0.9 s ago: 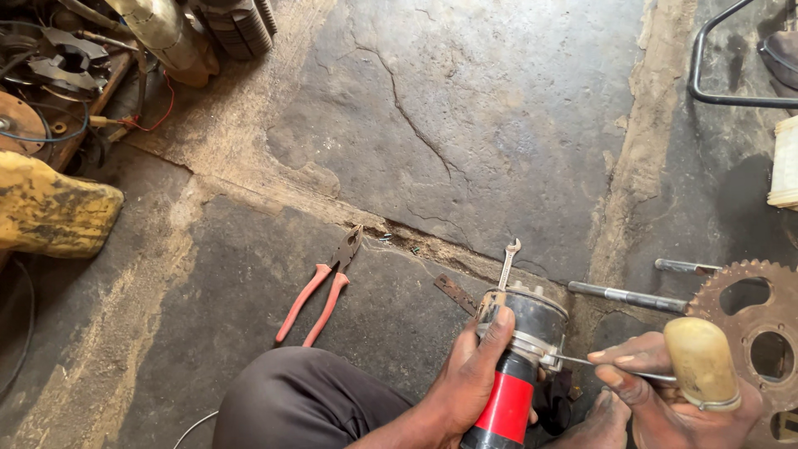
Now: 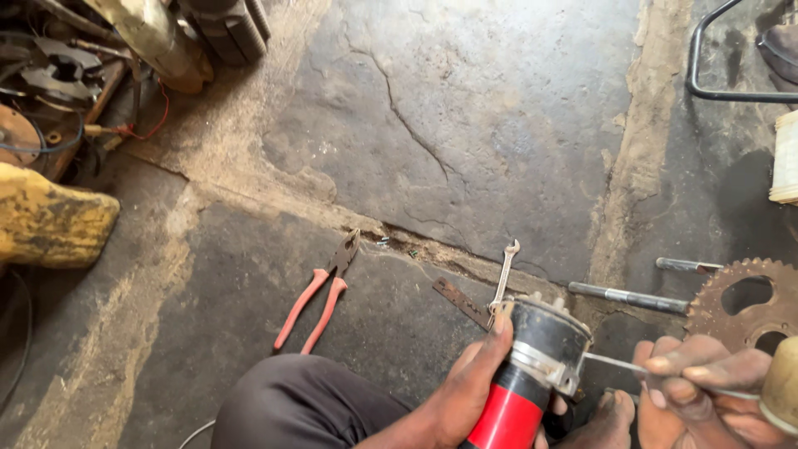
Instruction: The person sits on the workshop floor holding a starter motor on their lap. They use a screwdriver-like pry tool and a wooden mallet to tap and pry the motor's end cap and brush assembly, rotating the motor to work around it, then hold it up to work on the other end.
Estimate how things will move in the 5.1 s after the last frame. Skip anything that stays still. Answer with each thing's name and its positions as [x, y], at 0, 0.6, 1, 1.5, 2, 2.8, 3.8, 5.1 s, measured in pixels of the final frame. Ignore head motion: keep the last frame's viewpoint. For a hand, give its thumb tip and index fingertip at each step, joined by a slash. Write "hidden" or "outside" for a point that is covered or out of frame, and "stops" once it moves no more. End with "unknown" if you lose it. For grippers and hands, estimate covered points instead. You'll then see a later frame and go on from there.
red and black starter motor: [526, 374] [513, 366] [508, 367] [510, 371] [504, 375] [504, 388] [492, 356] [493, 320]
cream mallet-like tool with thin metal rod: [778, 387] [761, 394] [726, 405] [730, 401] [737, 414] [709, 430] [656, 366] [601, 378]
left hand: [497, 317]/[561, 349] [480, 314]/[539, 334] [482, 319]/[540, 334] [488, 323]/[539, 346] [474, 324]/[546, 351] [470, 322]/[557, 354] [500, 350]/[512, 309] [486, 357]/[493, 259]
right hand: [679, 395]/[698, 391] [654, 374]/[663, 359] [650, 385]/[647, 364] [664, 401]/[649, 367] [651, 398]/[659, 382] [614, 417]/[616, 393] [584, 364]/[595, 352] [558, 365]/[564, 355]

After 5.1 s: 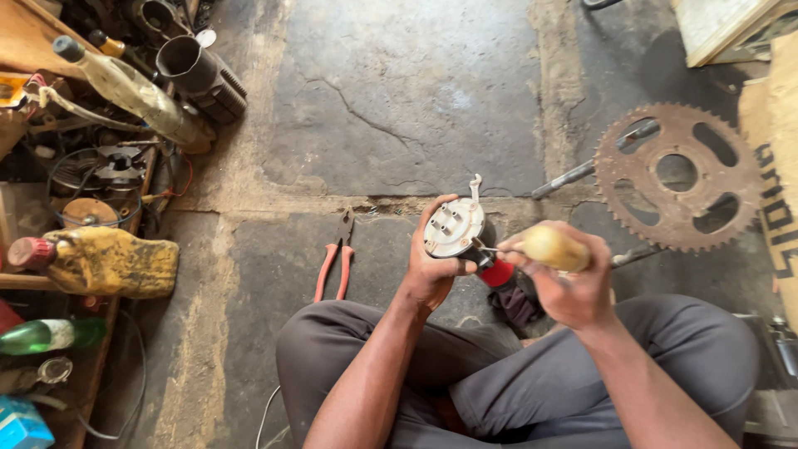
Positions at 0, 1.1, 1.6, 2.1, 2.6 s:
red and black starter motor: [469, 242] [475, 254] stops
cream mallet-like tool with thin metal rod: [551, 248] [571, 330] [580, 330] stops
left hand: [470, 271]/[456, 197] [463, 295]/[472, 205] stops
right hand: [517, 251]/[518, 241] [514, 283]/[526, 281] [518, 285]/[527, 286] stops

